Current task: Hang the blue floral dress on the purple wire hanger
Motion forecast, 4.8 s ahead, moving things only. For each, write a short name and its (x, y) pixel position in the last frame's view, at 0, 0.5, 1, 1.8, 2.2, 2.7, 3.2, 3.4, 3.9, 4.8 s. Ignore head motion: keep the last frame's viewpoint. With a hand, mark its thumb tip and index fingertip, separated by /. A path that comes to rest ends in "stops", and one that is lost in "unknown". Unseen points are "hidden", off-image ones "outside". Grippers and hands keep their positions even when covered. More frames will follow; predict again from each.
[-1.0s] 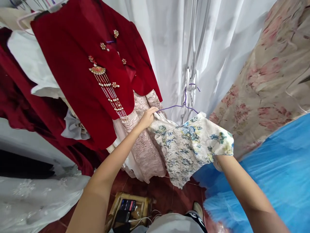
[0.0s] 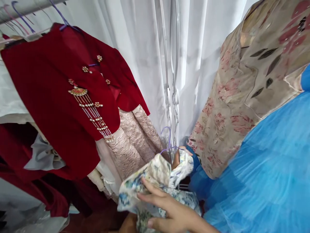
blue floral dress: (157, 188) (177, 165) (174, 162) (170, 162) (179, 167) (178, 165) (171, 151) (169, 145) (177, 162) (199, 180)
right hand: outside/(137, 197) (190, 194)/(181, 186) (182, 166)/(182, 163) (172, 173)/(175, 182) (175, 132)/(177, 138) (176, 136)/(179, 142) (169, 141)/(173, 149) (170, 152)/(175, 162) (173, 168)/(177, 173) (207, 148)/(202, 150)

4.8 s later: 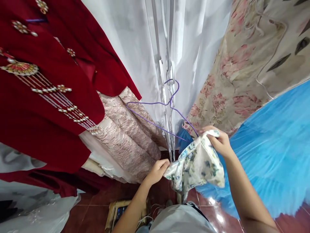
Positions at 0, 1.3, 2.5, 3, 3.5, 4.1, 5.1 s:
blue floral dress: (196, 165) (179, 142) (179, 183) (172, 160) (169, 148) (161, 144) (172, 144)
purple wire hanger: (167, 115) (175, 110) (169, 150) (165, 127) (162, 113) stops
left hand: (170, 163)/(167, 171) (156, 115)/(156, 110) (176, 122)/(181, 125) unknown
right hand: (205, 134)/(200, 136) (196, 115)/(191, 117) (247, 202)/(213, 196) (196, 181)/(186, 180) (176, 149)/(178, 148) (166, 149)/(168, 149) (161, 123)/(165, 131)

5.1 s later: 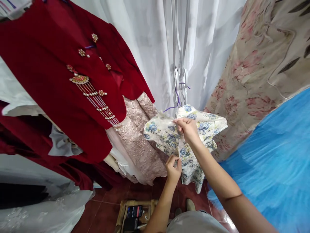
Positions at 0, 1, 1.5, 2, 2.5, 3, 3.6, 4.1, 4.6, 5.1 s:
blue floral dress: (184, 141) (185, 134) (184, 141) (200, 172) (203, 153) (188, 138) (180, 140) (181, 143) (179, 139) (183, 141)
left hand: (180, 159)/(180, 163) (163, 106)/(164, 110) (152, 142)/(154, 144) (196, 169)/(198, 167) (187, 154)/(183, 163) (147, 134)/(147, 126) (141, 121)/(143, 123) (145, 122)/(148, 125) (136, 118)/(142, 112) (136, 124)/(141, 116)
right hand: (175, 120)/(178, 127) (175, 127)/(178, 132) (177, 152)/(178, 152) (205, 153)/(203, 157) (206, 109)/(204, 112) (198, 115)/(198, 119) (202, 113)/(202, 116) (206, 119)/(214, 128) (203, 122)/(211, 130) (207, 121)/(214, 129)

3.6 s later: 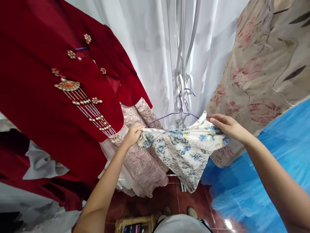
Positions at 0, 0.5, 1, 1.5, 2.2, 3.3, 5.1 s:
blue floral dress: (186, 150) (187, 153) (185, 149) (190, 152) (189, 153) (185, 149) (179, 147)
purple wire hanger: (180, 118) (180, 120) (183, 117) (190, 121) (184, 119) (180, 117) (191, 116)
left hand: (141, 130)/(144, 133) (145, 131)/(148, 133) (136, 128)/(142, 120) (136, 134)/(142, 124) (135, 140)/(140, 128) (158, 117)/(162, 109) unknown
right hand: (209, 121)/(207, 123) (213, 127)/(222, 136) (209, 130)/(218, 138) (215, 129)/(222, 137) (216, 129)/(223, 137) (213, 129)/(221, 140) (186, 159)/(186, 159)

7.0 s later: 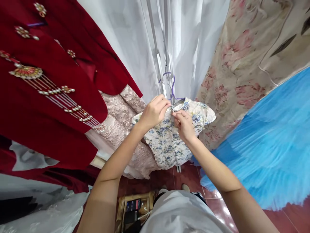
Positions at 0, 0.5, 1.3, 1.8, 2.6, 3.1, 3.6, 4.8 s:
blue floral dress: (172, 135) (172, 129) (188, 159) (174, 144) (147, 153) (150, 147) (154, 138) (161, 144)
left hand: (169, 105)/(170, 108) (126, 125)/(129, 128) (172, 157)/(172, 159) (147, 133)/(149, 134) (121, 139)/(121, 144) (136, 117)/(132, 117) (131, 88)/(139, 105) (158, 80)/(156, 99)
right hand: (174, 112)/(177, 117) (175, 141)/(175, 144) (206, 136)/(200, 138) (186, 123)/(186, 126) (174, 130)/(178, 136) (176, 134)/(181, 140) (177, 134)/(182, 139) (180, 136)/(185, 140)

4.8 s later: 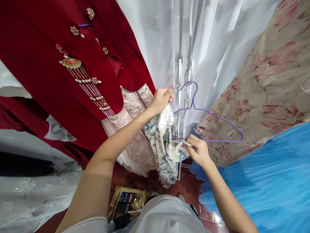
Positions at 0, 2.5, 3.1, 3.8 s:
purple wire hanger: (198, 123) hidden hidden (184, 111)
right hand: (186, 144)/(191, 150) (191, 161)/(188, 154) (180, 164)/(180, 161) (171, 157)/(172, 161)

